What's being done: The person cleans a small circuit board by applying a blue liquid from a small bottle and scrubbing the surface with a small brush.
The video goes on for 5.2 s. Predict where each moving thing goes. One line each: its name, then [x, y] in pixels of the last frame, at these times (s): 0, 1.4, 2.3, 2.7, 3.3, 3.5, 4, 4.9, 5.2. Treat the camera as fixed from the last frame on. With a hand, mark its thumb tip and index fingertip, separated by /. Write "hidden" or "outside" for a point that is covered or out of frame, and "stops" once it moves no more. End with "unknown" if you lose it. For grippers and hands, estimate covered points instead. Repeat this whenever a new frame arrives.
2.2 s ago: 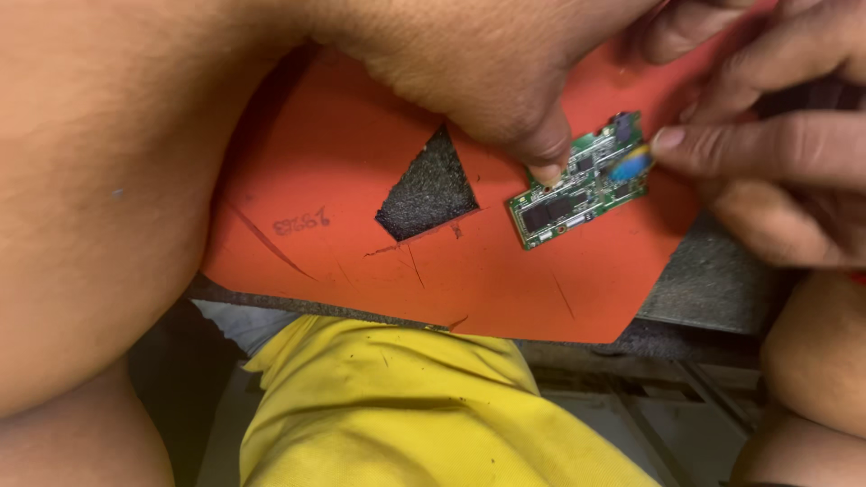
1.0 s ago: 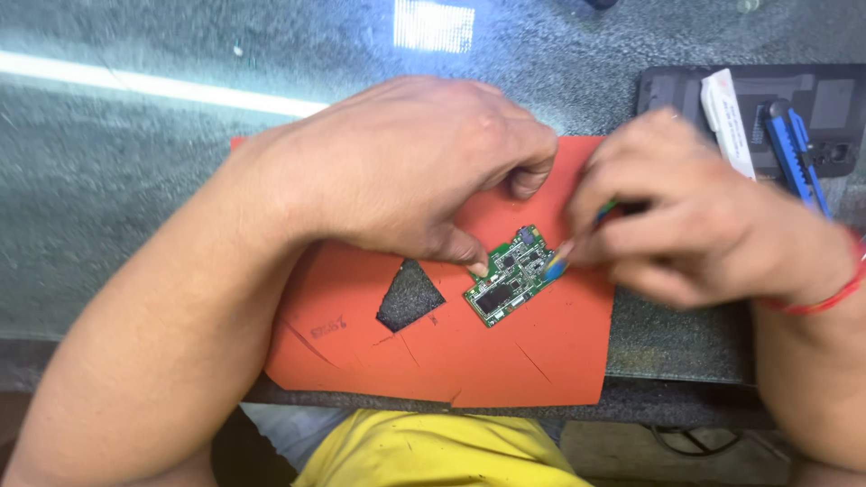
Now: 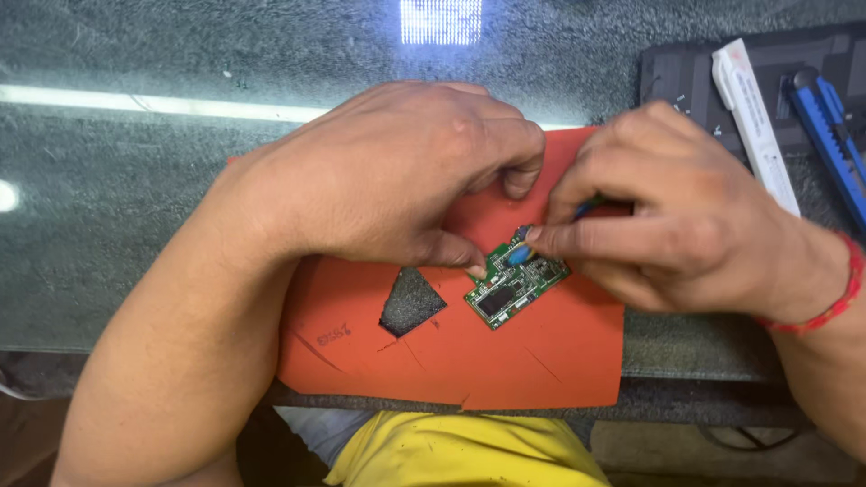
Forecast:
small blue and yellow brush: [522, 252] [503, 306] [519, 231] [515, 250] [542, 233] [534, 232] [574, 221] [548, 270] [547, 272]
small green circuit board: [516, 280] [496, 290] [533, 213] [547, 200] [553, 225] [550, 226] [565, 222] [535, 244] [551, 246]
left hand: [458, 257]/[502, 183] [469, 269]/[504, 198] [574, 141]/[603, 74] [663, 170]/[684, 116] [575, 186]/[624, 101] [571, 188]/[620, 105] [572, 194]/[623, 107] [567, 204]/[615, 108] [548, 185]/[603, 97]
right hand: [566, 275]/[534, 266] [544, 314]/[513, 311] [564, 253]/[540, 239] [567, 237]/[540, 232] [573, 233]/[554, 226] [554, 243]/[540, 232] [576, 277]/[572, 269] [633, 228]/[611, 225] [627, 186]/[624, 178]

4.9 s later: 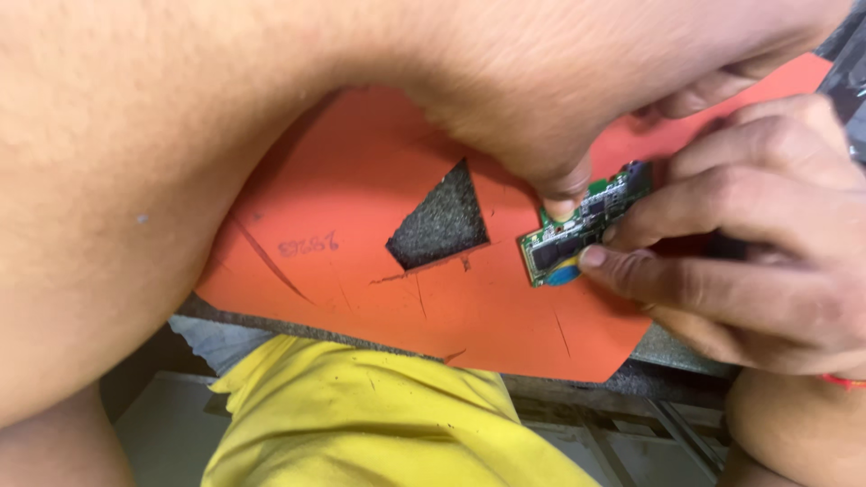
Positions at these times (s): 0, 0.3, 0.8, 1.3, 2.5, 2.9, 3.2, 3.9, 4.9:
small blue and yellow brush: [566, 272] [577, 268] [603, 231] [602, 246] [652, 233] [591, 236] [634, 229] [620, 243] [715, 218]
small green circuit board: [585, 227] [601, 234] [607, 225] [634, 222] [653, 216] [627, 211] [650, 201] [631, 216] [656, 204]
left hand: [628, 190]/[741, 76] [611, 166]/[727, 62] [616, 152]/[722, 53] [658, 153]/[758, 53] [637, 146]/[758, 63] [665, 182]/[775, 48] [656, 166]/[753, 64] [666, 162]/[725, 67] [689, 174]/[799, 64]
right hand: [671, 242]/[652, 233] [693, 187]/[697, 175] [632, 232]/[624, 230] [663, 245]/[655, 231] [658, 230]/[677, 213] [659, 218]/[664, 208] [680, 209]/[669, 191] [668, 239]/[651, 217] [720, 247]/[709, 250]

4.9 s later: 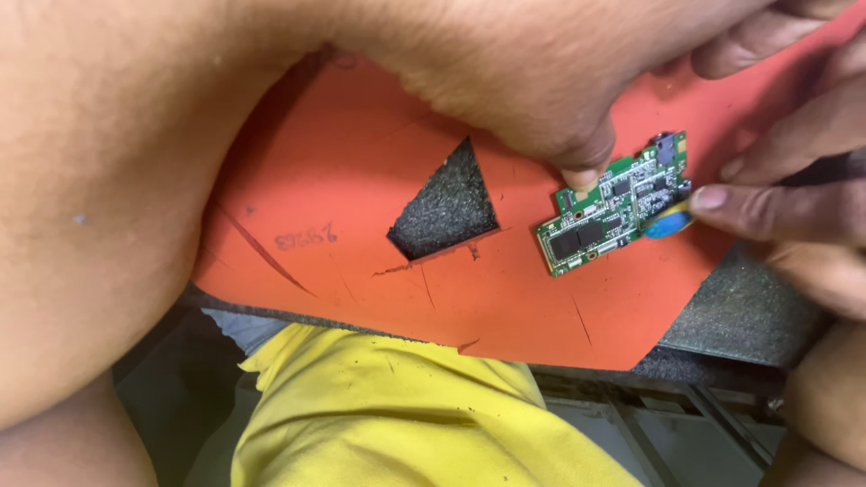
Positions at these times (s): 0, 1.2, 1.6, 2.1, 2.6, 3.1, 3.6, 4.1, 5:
small blue and yellow brush: [671, 221] [571, 252] [554, 269] [545, 270] [580, 241] [626, 204] [610, 225] [638, 190] [523, 285]
small green circuit board: [613, 208] [597, 221] [591, 214] [600, 212] [612, 210] [607, 215] [590, 225] [599, 214] [562, 216]
left hand: [641, 180]/[726, 76] [598, 150]/[670, 73] [643, 101]/[644, 65] unknown
right hand: [678, 248]/[667, 250] [628, 263]/[624, 266] [624, 256]/[622, 258] [618, 246]/[618, 245] [671, 193]/[678, 185] [616, 263]/[626, 239] [596, 263]/[612, 259] [590, 278]/[577, 267] [600, 286]/[574, 269]

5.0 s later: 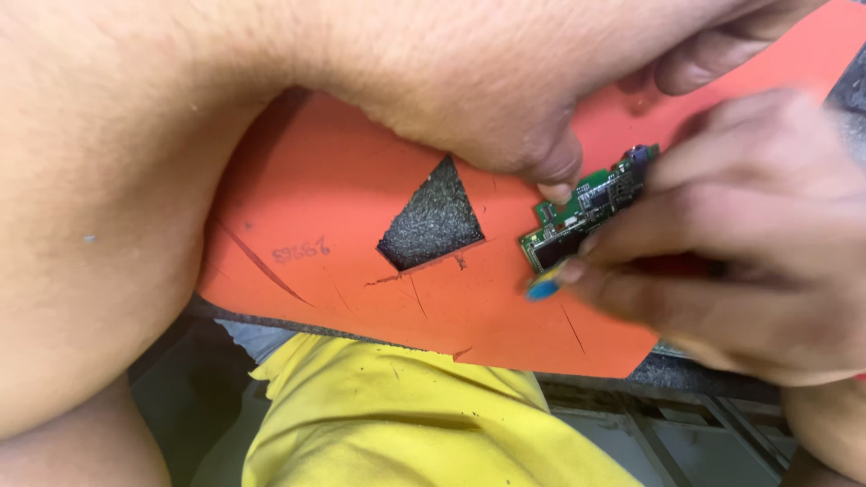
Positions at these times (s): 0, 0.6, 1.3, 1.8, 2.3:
small blue and yellow brush: [547, 284] [555, 320] [588, 256] [599, 326] [679, 143]
small green circuit board: [589, 216] [578, 266] [575, 291] [579, 293] [546, 297]
left hand: [584, 165]/[694, 68] [514, 229]/[604, 134] [504, 264]/[583, 161] [506, 255]/[585, 167] [540, 267]/[561, 185]
right hand: [625, 285]/[600, 270] [640, 304]/[626, 304] [635, 283]/[608, 280] [648, 317]/[646, 309] [721, 153]/[772, 119]

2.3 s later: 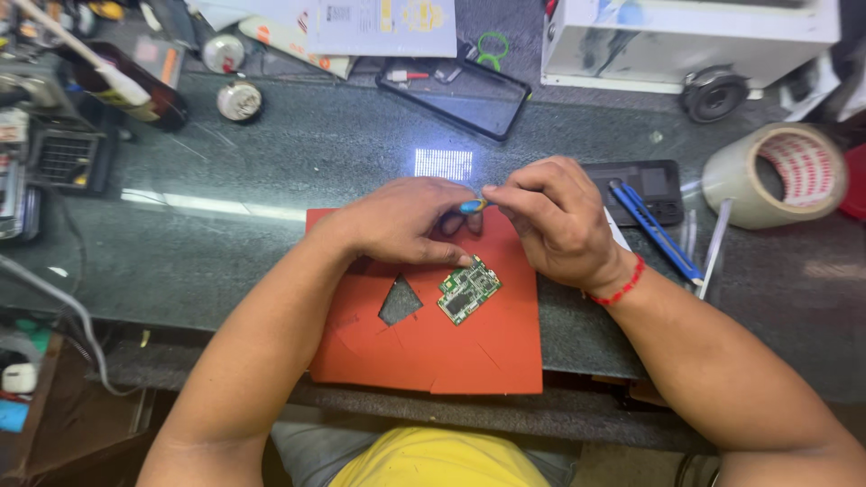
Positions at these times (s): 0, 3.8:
small blue and yellow brush: [476, 206] [454, 308]
small green circuit board: [468, 289] [449, 310]
right hand: [507, 205]/[490, 192] [483, 312]/[468, 298]

